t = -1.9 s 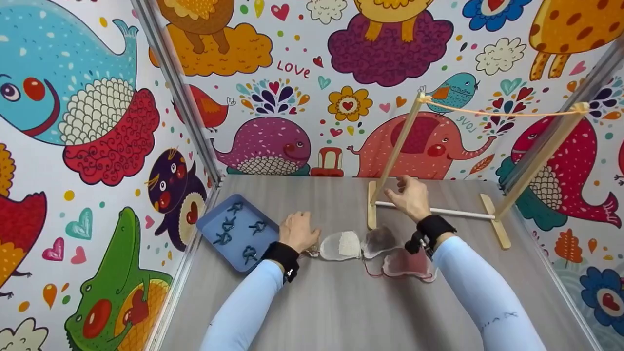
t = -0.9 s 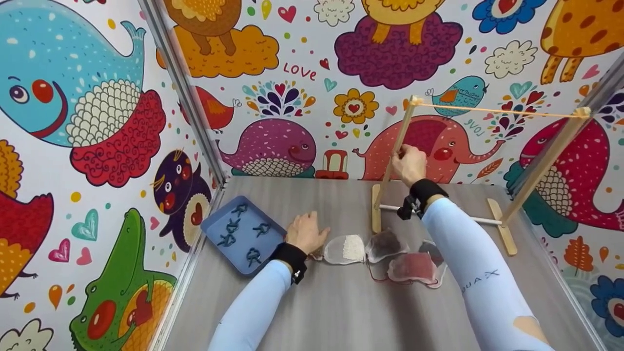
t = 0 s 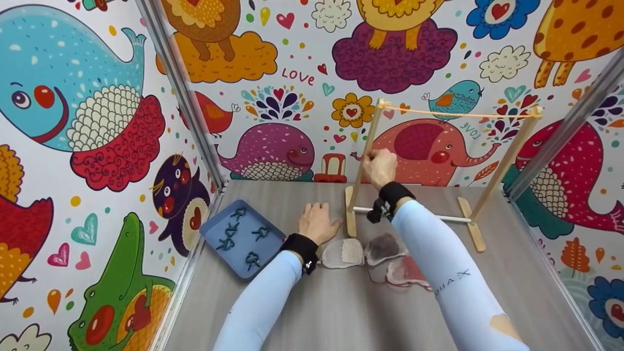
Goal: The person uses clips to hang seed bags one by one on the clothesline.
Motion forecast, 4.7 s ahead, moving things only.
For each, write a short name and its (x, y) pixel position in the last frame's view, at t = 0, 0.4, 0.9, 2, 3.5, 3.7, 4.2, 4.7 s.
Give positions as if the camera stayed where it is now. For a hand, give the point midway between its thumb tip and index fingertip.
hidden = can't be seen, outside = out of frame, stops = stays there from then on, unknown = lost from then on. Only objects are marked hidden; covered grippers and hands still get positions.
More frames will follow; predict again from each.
wooden clothesline rack: (411, 214) (400, 215) (398, 216) (396, 216) (362, 214) stops
left hand: (333, 219) (337, 202) (342, 176) (350, 175) (274, 198) (259, 221) (259, 259) (263, 242)
right hand: (364, 160) (348, 163) (364, 162) (474, 174) (423, 211) (417, 212) (405, 223) (395, 226)

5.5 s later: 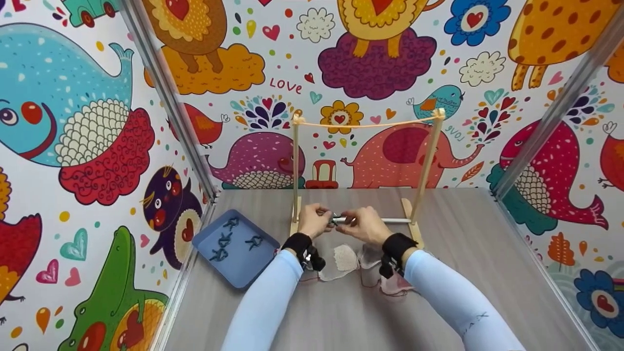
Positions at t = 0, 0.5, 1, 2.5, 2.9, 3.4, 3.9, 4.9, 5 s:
green seed bag: (301, 254) (301, 254) (308, 246) (314, 153) (327, 167) stops
dark green clip: (337, 219) (349, 222) (357, 227) (317, 136) (329, 151) stops
dark green clip: (218, 254) (218, 254) (218, 254) hidden hidden hidden hidden (299, 219) (310, 222)
left hand: (330, 217) (301, 250) (300, 237) (309, 137) (298, 153) (237, 221) (234, 262) (302, 220) (311, 220)
right hand: (337, 229) (357, 235) (364, 237) (329, 142) (343, 164) (389, 211) (388, 229) (352, 234) (347, 234)

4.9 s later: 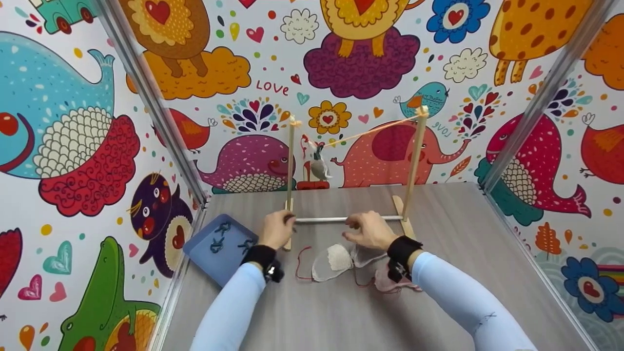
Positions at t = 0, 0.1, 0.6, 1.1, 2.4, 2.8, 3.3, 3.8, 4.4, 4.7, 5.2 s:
white seed bag: (332, 262) (332, 262) (332, 262) (335, 261) hidden (330, 162) (330, 167) (336, 173) stops
dark green clip: (291, 221) (302, 223) (330, 229) (339, 230) (345, 191) (345, 137) (336, 146) (339, 154) stops
left hand: (294, 221) (303, 221) (329, 226) (319, 275) (327, 146) (324, 145) (325, 146) (318, 154) (250, 230) (258, 251) (251, 262)
right hand: (344, 234) (339, 234) (335, 237) (349, 240) (358, 202) (359, 151) (346, 152) (356, 172) (379, 203) (377, 218) (379, 227)

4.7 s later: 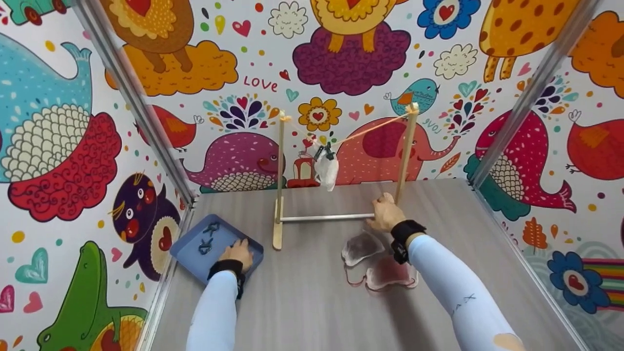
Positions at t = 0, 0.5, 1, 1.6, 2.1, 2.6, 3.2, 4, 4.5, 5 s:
dark brown seed bag: (363, 249) (363, 249) (363, 249) (363, 249) (363, 249) (363, 249) (363, 250) (354, 235) (359, 164) (348, 154)
dark green clip: (241, 245) hidden hidden (295, 220) (336, 216) (345, 216) (354, 216) (368, 221) (372, 214) (370, 170)
left hand: (248, 252) (242, 263) (239, 262) (293, 218) (329, 214) (337, 249) (348, 261) (351, 230) (352, 153) (338, 145)
right hand: (369, 216) (371, 224) (372, 231) (344, 224) (341, 226) (358, 229) (369, 230) (382, 230) (382, 223) (382, 184)

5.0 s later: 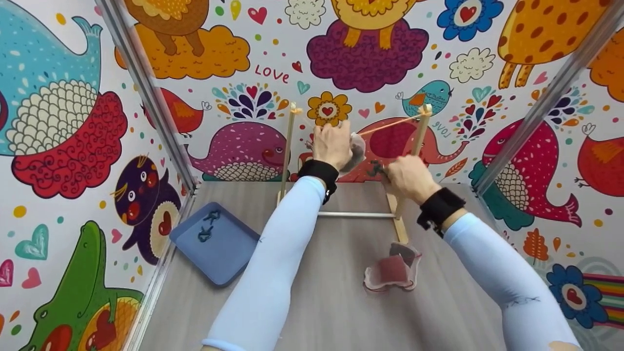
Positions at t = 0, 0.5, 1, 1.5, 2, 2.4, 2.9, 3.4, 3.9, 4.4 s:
dark green clip: (377, 170) (367, 134) (364, 139) (358, 141) (360, 146) stops
dark green clip: (205, 234) (205, 234) (205, 234) (205, 234) (205, 234) (205, 234) (205, 234) (231, 229) (256, 223) (283, 217)
left hand: (347, 141) (347, 143) (349, 144) (349, 147) (315, 169) (236, 213) (224, 245) (215, 251) (225, 250) (287, 223)
right hand: (388, 185) (388, 141) (380, 141) (367, 150) (380, 171) (387, 202) (388, 226) (386, 233) (384, 232) (354, 225)

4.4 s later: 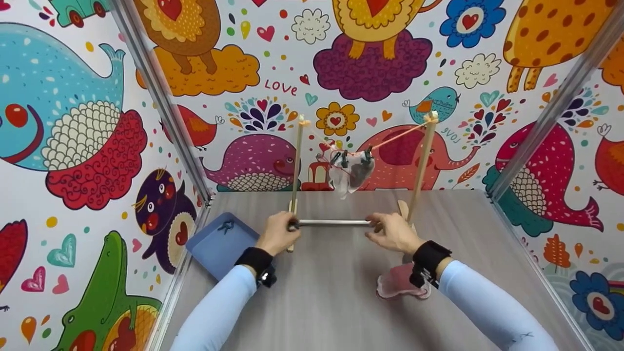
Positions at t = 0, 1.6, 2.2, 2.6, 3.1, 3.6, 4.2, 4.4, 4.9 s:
red seed bag: (400, 282) (400, 282) (403, 278) (389, 247) (302, 207) (311, 163) (319, 163) stops
dark green clip: (293, 225) (384, 223) (385, 228) (389, 229) (379, 213) (353, 147) (324, 142) stops
left hand: (298, 231) (395, 296) (387, 285) (377, 251) (305, 194) (303, 155) (314, 146) (318, 145) (303, 156)
right hand: (364, 232) (393, 234) (394, 237) (396, 236) (390, 221) (371, 156) (338, 145) (337, 152) (366, 170)

